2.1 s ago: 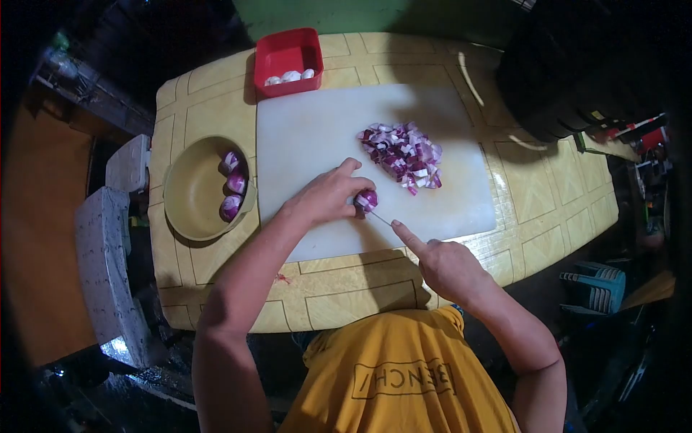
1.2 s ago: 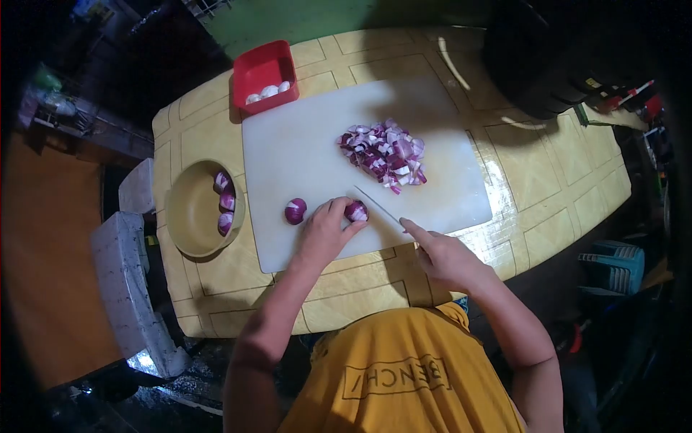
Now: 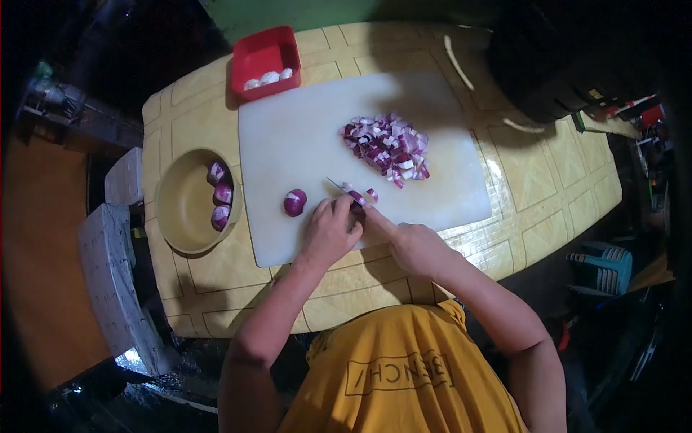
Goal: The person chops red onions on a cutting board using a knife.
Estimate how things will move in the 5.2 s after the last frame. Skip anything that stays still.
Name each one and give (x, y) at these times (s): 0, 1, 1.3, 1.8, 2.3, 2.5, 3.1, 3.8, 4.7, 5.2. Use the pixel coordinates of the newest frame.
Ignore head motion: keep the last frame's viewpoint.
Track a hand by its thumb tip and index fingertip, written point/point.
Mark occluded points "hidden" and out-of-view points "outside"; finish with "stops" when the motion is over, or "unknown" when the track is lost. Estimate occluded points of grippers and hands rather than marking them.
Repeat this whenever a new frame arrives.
kitchen knife: (359, 202) (353, 204) (378, 183) (357, 218) (358, 186) (349, 184) (373, 193) (375, 224) (380, 239) (372, 235)
red onion half: (294, 202) (294, 202) (294, 202) (294, 202) (294, 202) (313, 230) (317, 224) (333, 224) stops
left hand: (357, 221)/(349, 203) (355, 225)/(350, 212) (342, 211)/(338, 204) (316, 228)/(288, 210) (312, 248)/(292, 227) (319, 244)/(308, 219) (331, 234)/(319, 216) (341, 233)/(326, 204) (337, 235)/(339, 212) (340, 233)/(339, 214)
right hand: (400, 246)/(375, 207) (392, 246)/(368, 206) (402, 220)/(386, 183) (387, 252)/(369, 210) (398, 222)/(373, 187) (391, 220)/(364, 184) (399, 219)/(383, 188) (418, 250)/(391, 220) (427, 268)/(393, 234) (431, 268)/(391, 234)

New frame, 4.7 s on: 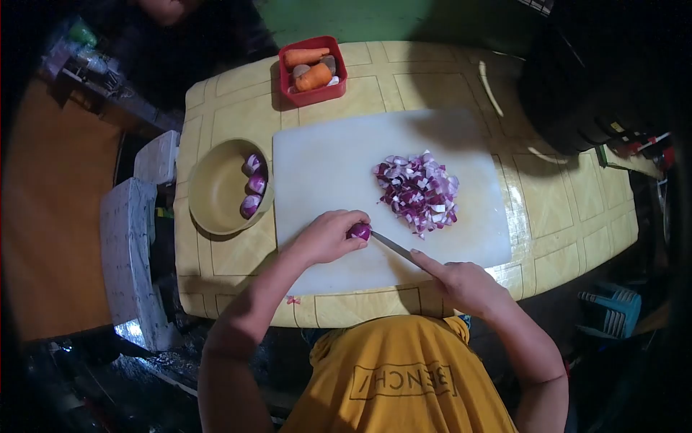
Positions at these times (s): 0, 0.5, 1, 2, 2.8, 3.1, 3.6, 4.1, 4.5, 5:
kitchen knife: (400, 251) (393, 247) (399, 250) (381, 248) (394, 252) (382, 253) (384, 257) (378, 259) (397, 258) (426, 259)
red onion half: (360, 232) (357, 230) (357, 231) (356, 230) (360, 234) (358, 233) (360, 235) (361, 235) (374, 237) (376, 233)
left hand: (361, 242)/(366, 221) (364, 241)/(365, 223) (364, 243)/(364, 223) (365, 244)/(363, 223) (356, 248)/(367, 227) (355, 245)/(366, 224) (355, 247)/(367, 223) (353, 248)/(366, 222) (359, 246)/(367, 224) (355, 246)/(346, 231)
right hand: (439, 284)/(413, 248) (443, 285)/(411, 248) (442, 290)/(415, 253) (423, 292)/(396, 251) (438, 292)/(411, 257) (429, 295)/(399, 257) (433, 297)/(404, 261) (421, 291)/(390, 258) (443, 292)/(415, 260) (458, 291)/(441, 259)

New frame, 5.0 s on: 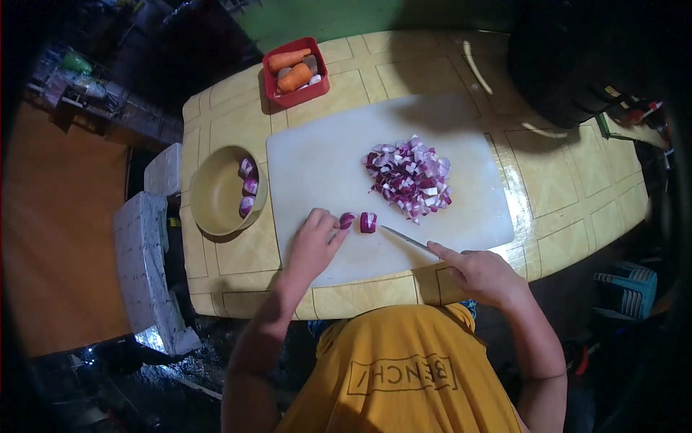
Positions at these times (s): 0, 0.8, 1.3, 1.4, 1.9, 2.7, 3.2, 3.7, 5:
kitchen knife: (417, 244) (416, 235) (401, 239) (397, 241) (395, 228) (371, 221) (356, 221) (356, 230) (355, 223)
left hand: (348, 236)/(338, 222) (378, 242)/(369, 242) (368, 231)/(346, 209) (368, 234)/(348, 211) (368, 236)/(353, 215) (361, 236)/(350, 217) (357, 238)/(350, 222) (354, 238)/(345, 227) (353, 235)/(347, 227)
right hand: (454, 275)/(434, 243) (450, 268)/(433, 236) (432, 275)/(415, 240) (429, 278)/(413, 242) (425, 270)/(409, 231) (405, 263)/(384, 221) (396, 268)/(375, 229) (399, 273)/(375, 231) (392, 257)/(368, 220)

